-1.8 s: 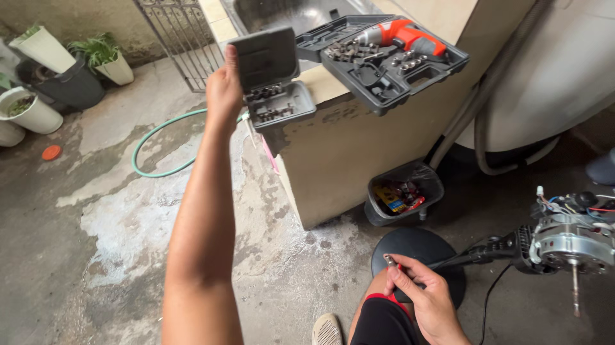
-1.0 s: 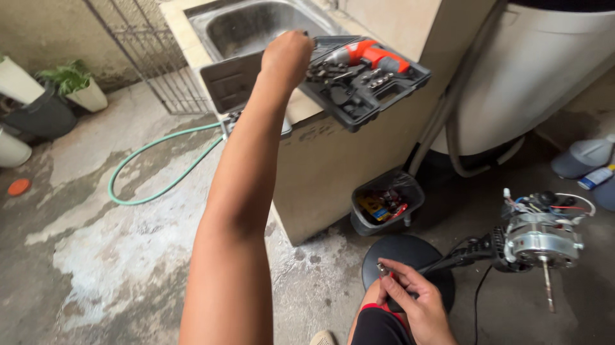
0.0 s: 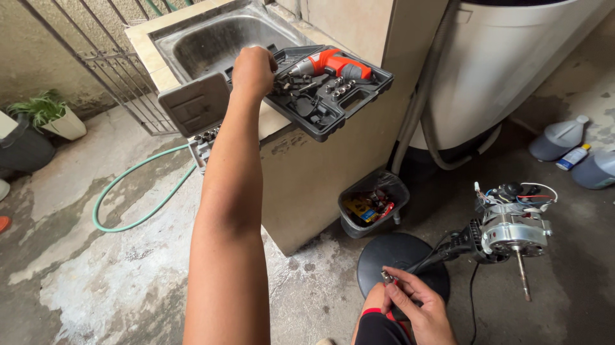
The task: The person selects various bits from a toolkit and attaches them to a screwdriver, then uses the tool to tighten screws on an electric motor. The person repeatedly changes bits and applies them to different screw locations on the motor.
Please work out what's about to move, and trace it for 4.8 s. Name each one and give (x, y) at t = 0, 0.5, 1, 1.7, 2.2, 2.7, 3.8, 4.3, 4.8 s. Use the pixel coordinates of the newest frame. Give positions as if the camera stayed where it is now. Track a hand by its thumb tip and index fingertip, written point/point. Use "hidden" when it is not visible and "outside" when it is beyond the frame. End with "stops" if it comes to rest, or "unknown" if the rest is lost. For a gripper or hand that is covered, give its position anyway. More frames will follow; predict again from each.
red and black ratchet screwdriver: (396, 297) (392, 296) (391, 298) (385, 294) (378, 293) (375, 301) (378, 306) (376, 310) (375, 316)
small gray hinged bit case: (202, 127) (202, 127) (202, 127) (202, 127) (202, 127) (213, 132) (213, 121) stops
left hand: (265, 74)/(276, 67) (277, 71)/(279, 68) (279, 63)/(278, 59) (259, 38)/(261, 27) (192, 152)/(186, 135) (229, 168)/(210, 147) (200, 135)/(203, 123) (234, 138)/(238, 139) (232, 133)/(232, 130)
right hand: (391, 288)/(385, 272) (388, 287)/(381, 273) (386, 289)/(380, 273) (379, 284)/(373, 269) (371, 283)/(362, 269) (369, 289)/(360, 275) (373, 294)/(364, 279) (372, 297)/(361, 282) (370, 304)/(359, 287)

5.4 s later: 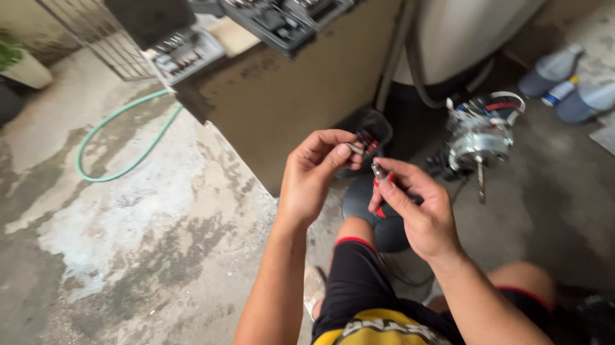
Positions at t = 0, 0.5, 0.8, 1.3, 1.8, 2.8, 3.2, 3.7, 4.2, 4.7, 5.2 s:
red and black ratchet screwdriver: (385, 188) (461, 231) (490, 246) (484, 241) (422, 207) (408, 199) (428, 205) (509, 250) (552, 286) (539, 269) (524, 269)
metal socket adapter bit: (355, 149) (436, 204) (462, 218) (459, 211) (408, 176) (396, 168) (413, 174) (480, 215) (527, 250) (511, 230) (518, 237)
small chrome socket: hidden hidden hidden hidden hidden hidden (353, 127) (454, 205) (509, 238) (498, 224) (487, 209)
left hand: (345, 146)/(350, 138) (424, 199)/(411, 159) (453, 218)/(446, 177) (450, 206)/(438, 176) (349, 146)/(342, 124) (173, 40)/(167, 36) (342, 113)/(340, 113) (447, 195)/(456, 179) (513, 230)/(514, 204) (482, 192)/(476, 177) (474, 187)/(482, 191)
right hand: (386, 187)/(378, 165) (448, 232)/(442, 204) (466, 244)/(475, 220) (492, 255)/(484, 226) (425, 213)/(411, 177) (411, 202)/(400, 172) (424, 214)/(423, 181) (490, 256)/(494, 221) (531, 278)/(546, 251) (524, 271)/(522, 241) (509, 269)/(511, 242)

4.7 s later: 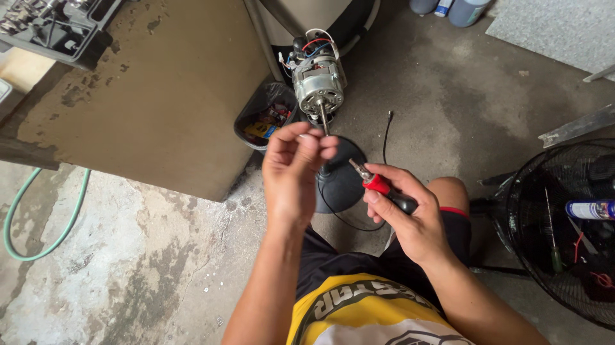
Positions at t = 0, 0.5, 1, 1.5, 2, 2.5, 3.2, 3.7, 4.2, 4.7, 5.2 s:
red and black ratchet screwdriver: (386, 191) (378, 195) (384, 191) (383, 196) (381, 194) (377, 196) (358, 203) (371, 193) (381, 200) (374, 213) (362, 186)
metal socket adapter bit: (355, 165) (352, 170) (349, 176) (345, 183) (352, 174) (356, 167) (337, 175) (346, 171) (346, 174) (347, 183) (331, 162)
small chrome socket: (329, 165) (311, 155) hidden hidden hidden (323, 175) (328, 161) (328, 155) (333, 169) hidden hidden
left hand: (309, 141)/(306, 128) (289, 139)/(301, 141) (321, 160)/(337, 163) (335, 183)/(334, 166) (343, 174)/(346, 168) (313, 160)/(327, 148) (325, 161)/(323, 150) (329, 162)/(325, 144) (336, 172)/(326, 147) (340, 170)/(334, 170) (305, 158)/(325, 158)
right hand: (373, 198)/(369, 171) (365, 201)/(363, 175) (370, 200)/(367, 172) (366, 207)/(362, 180) (366, 201)/(370, 174) (383, 198)/(364, 172) (346, 201)/(348, 173) (356, 196)/(353, 170) (362, 200)/(359, 174) (364, 204)/(357, 180) (350, 194)/(343, 168)

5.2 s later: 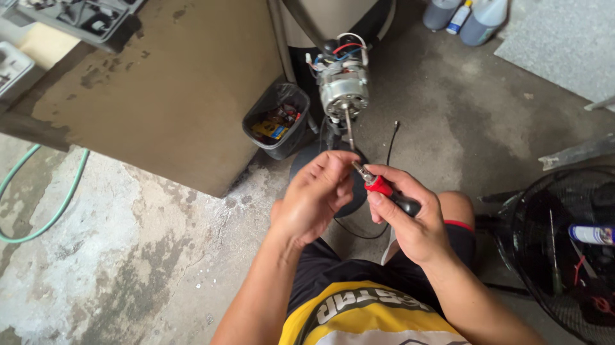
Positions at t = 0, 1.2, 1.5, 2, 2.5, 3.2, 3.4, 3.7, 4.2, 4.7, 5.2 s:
red and black ratchet screwdriver: (388, 193) (308, 184) (333, 185) (368, 192) (366, 187) (357, 194) (362, 202) (375, 207) (423, 174) (408, 137) (407, 141)
electric fan motor on its stand: (343, 87) (343, 87) (343, 87) (343, 87) (343, 87) (343, 87) (343, 87) (343, 87) (343, 87) (359, 98) (357, 108)
metal socket adapter bit: (357, 166) (263, 201) (282, 194) (313, 196) (313, 186) (318, 168) (329, 169) (351, 175) (405, 138) (389, 109) (388, 114)
small chrome socket: hidden (254, 189) (272, 189) (296, 195) (304, 182) (307, 164) (316, 160) (345, 169) (401, 126) (385, 101) (382, 107)
left hand: (335, 160)/(355, 161) (244, 188)/(240, 173) (258, 191)/(270, 162) (293, 196)/(306, 184) (295, 182)/(303, 173) (292, 162)/(303, 152) (304, 159)/(315, 144) (339, 160)/(346, 149) (386, 144)/(383, 118) (366, 122)/(336, 82) (372, 133)/(334, 104)
right hand: (375, 199)/(369, 173) (267, 204)/(273, 194) (287, 193)/(293, 186) (315, 199)/(327, 192) (315, 187)/(323, 184) (335, 204)/(361, 179) (348, 212)/(365, 185) (362, 211)/(382, 195) (415, 174)/(424, 159) (395, 137)/(410, 127) (393, 146)/(412, 133)

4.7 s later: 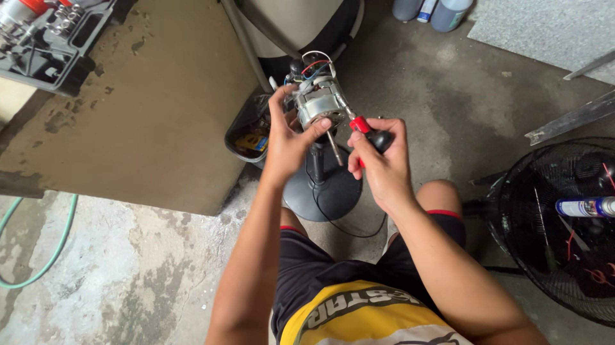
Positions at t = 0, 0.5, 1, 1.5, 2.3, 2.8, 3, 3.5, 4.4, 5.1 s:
red and black ratchet screwdriver: (369, 133) (368, 137) (377, 135) (386, 145) (395, 163) (396, 157) (375, 168) (203, 196) (187, 188) (204, 184)
electric fan motor on its stand: (318, 101) (319, 111) (321, 117) (323, 125) (337, 140) (314, 127) (304, 118) stops
metal socket adapter bit: (347, 108) (345, 114) (345, 114) (355, 119) (367, 133) (376, 133) (349, 140) hidden hidden hidden
small chrome socket: (342, 101) (339, 107) (337, 109) (347, 113) (361, 127) (371, 126) (342, 133) (136, 178) hidden hidden
left hand: (328, 123)/(295, 88) (334, 133)/(295, 109) (333, 136)/(292, 112) (330, 144)/(292, 119) (344, 160)/(302, 131) (321, 152)/(269, 118) (279, 160)/(237, 131) (135, 175)/(133, 170) outside outside
right hand: (356, 135)/(370, 123) (354, 144)/(371, 128) (361, 142)/(373, 127) (374, 152)/(384, 136) (379, 167)/(398, 156) (384, 164)/(397, 146) (364, 177)/(374, 157) (205, 192)/(185, 179) (172, 165)/(168, 172) (194, 162)/(186, 169)

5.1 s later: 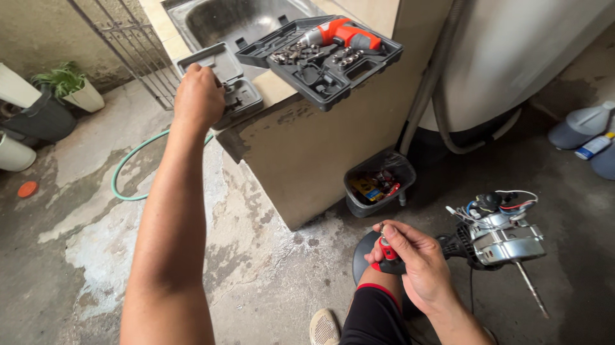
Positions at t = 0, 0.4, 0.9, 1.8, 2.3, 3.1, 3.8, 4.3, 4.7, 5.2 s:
red and black ratchet screwdriver: (388, 254) (402, 264) (417, 287) (425, 298) (450, 296) outside outside (584, 313) (579, 316) (579, 320)
electric fan motor on its stand: (504, 238) (504, 238) (504, 238) (504, 238) (504, 238) (504, 238) (504, 238) (505, 249) (514, 253) (516, 255)
metal socket adapter bit: hidden hidden hidden hidden hidden outside (605, 316) (559, 273) (562, 276) (554, 275)
small chrome socket: hidden hidden hidden (351, 11) (399, 104) (594, 342) (599, 300) (552, 262) (556, 266) (545, 261)
left hand: (222, 91)/(212, 85) (313, 45)/(314, 42) (340, 47)/(339, 38) (347, 4)/(350, 11) (387, 96)/(391, 98) (606, 335)/(580, 331) (571, 298)/(574, 261) (515, 250)/(506, 208) (514, 254)/(512, 214) (510, 257)/(504, 217)
right hand: (391, 231)/(375, 229) (404, 244)/(388, 242) (418, 265)/(402, 263) (425, 274)/(408, 272) (457, 273)/(436, 264) outside outside (564, 313)/(586, 293) (568, 316)/(595, 296) outside/(582, 317)

